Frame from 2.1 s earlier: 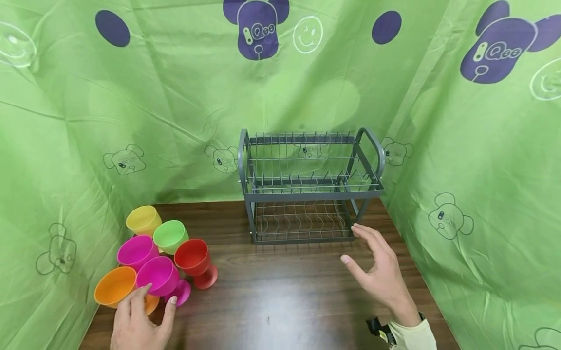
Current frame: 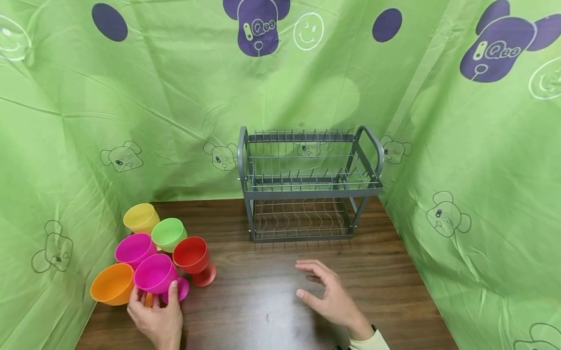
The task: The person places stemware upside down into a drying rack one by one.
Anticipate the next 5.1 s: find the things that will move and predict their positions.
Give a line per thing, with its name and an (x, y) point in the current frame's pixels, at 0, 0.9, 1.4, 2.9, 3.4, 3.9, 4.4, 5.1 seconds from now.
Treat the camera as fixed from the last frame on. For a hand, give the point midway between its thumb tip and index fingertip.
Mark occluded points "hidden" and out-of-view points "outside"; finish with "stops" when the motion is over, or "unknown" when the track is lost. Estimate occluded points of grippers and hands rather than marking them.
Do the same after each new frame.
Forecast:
magenta plastic goblet: (158, 276) (159, 280) (163, 288) (256, 287) (267, 288) (270, 287) (270, 287) (266, 275)
left hand: (151, 286) (152, 288) (156, 295) (255, 292) (268, 293) (270, 294) (271, 292) (250, 287)
right hand: (295, 282) (292, 284) (292, 281) (276, 283) (275, 286) (276, 285) (278, 284) (287, 275)

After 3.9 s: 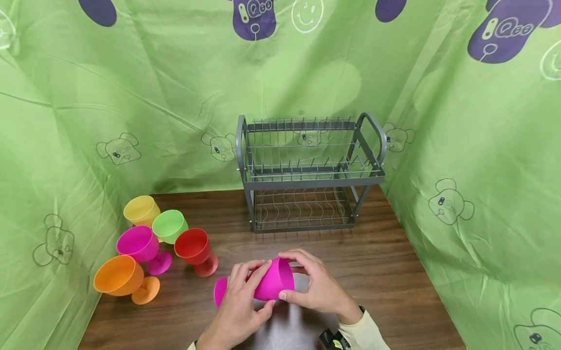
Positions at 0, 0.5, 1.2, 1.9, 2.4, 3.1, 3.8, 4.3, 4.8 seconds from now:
magenta plastic goblet: (270, 280) (271, 280) (266, 267) (271, 263) (262, 267) (261, 267) (264, 258) (261, 240) (268, 200)
left hand: (271, 285) (272, 284) (250, 279) (246, 274) (251, 270) (251, 270) (252, 259) (250, 240) (257, 197)
right hand: (277, 277) (279, 276) (287, 267) (292, 263) (286, 270) (284, 270) (304, 257) (345, 225) (384, 187)

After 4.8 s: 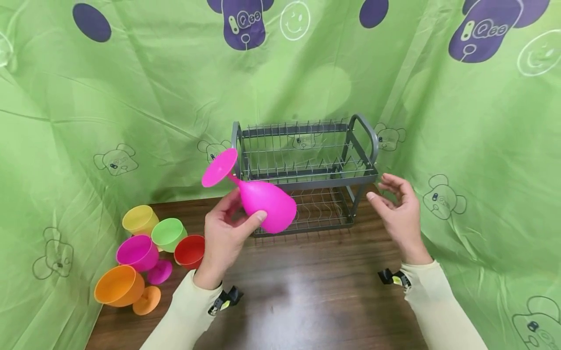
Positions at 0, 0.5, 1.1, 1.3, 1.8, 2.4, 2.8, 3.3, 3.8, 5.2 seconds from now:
magenta plastic goblet: (264, 202) (277, 171) (291, 142) (301, 135) (321, 126) (334, 132) (338, 135) stops
left hand: (254, 201) (268, 164) (285, 132) (295, 125) (319, 117) (334, 126) (338, 129) (338, 129) (334, 127) (238, 192)
right hand: (376, 185) (377, 161) (370, 160) stops

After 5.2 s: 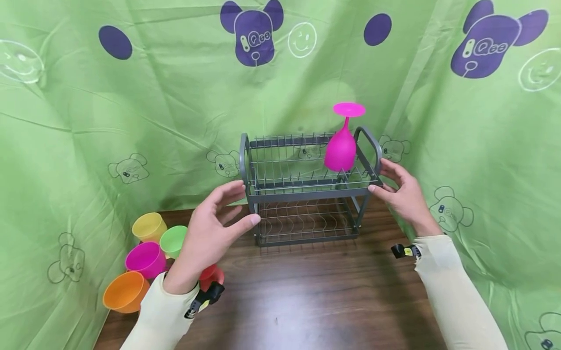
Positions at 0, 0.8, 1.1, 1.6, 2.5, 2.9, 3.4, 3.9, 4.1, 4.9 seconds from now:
orange plastic goblet: (128, 294) (128, 294) (128, 294) (128, 294) (128, 294) (135, 289) (133, 290) (137, 287) (154, 282) (229, 266)
left hand: (249, 201) (186, 240) (160, 257) (122, 290) (110, 307) (120, 303) (119, 303) (121, 299) (135, 294) (214, 280)
right hand: (376, 173) (378, 180) (383, 192) (366, 222) (315, 258) (311, 265) (307, 266) (306, 265) (307, 264) (295, 261)

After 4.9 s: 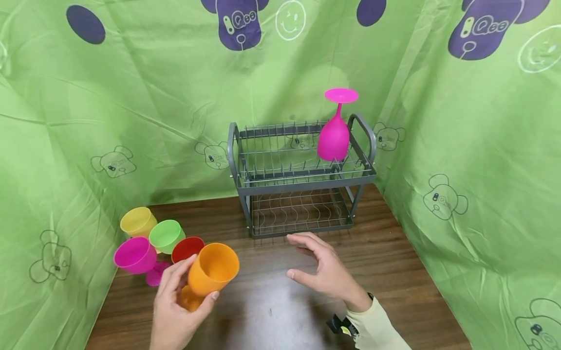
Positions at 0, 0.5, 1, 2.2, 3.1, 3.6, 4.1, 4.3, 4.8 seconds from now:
orange plastic goblet: (210, 271) (252, 270) (261, 275) (264, 267) (266, 251) (256, 253) (252, 252) stops
left hand: (204, 279) (251, 278) (261, 281) (251, 271) (241, 271) (247, 264) (246, 264) (245, 263) (246, 259)
right hand: (286, 257) (274, 263) (269, 276) (276, 269) (289, 251) (282, 255) (278, 257) (278, 257) (281, 252)

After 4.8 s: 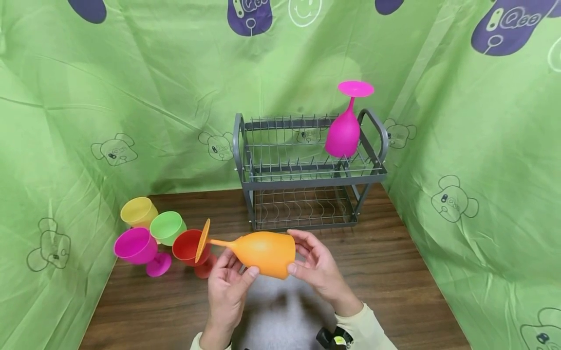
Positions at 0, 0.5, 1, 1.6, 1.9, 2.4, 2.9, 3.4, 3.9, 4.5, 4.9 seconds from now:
orange plastic goblet: (262, 252) (258, 241) (255, 212) (273, 170) (281, 147) (291, 128) (303, 126) (310, 131) (310, 135) stops
left hand: (250, 256) (244, 241) (243, 210) (264, 163) (273, 137) (289, 118) (301, 118) (309, 122) (309, 128) (307, 125) (302, 123)
right hand: (286, 251) (318, 231) (355, 197) (380, 166) (381, 161) (378, 159) unknown

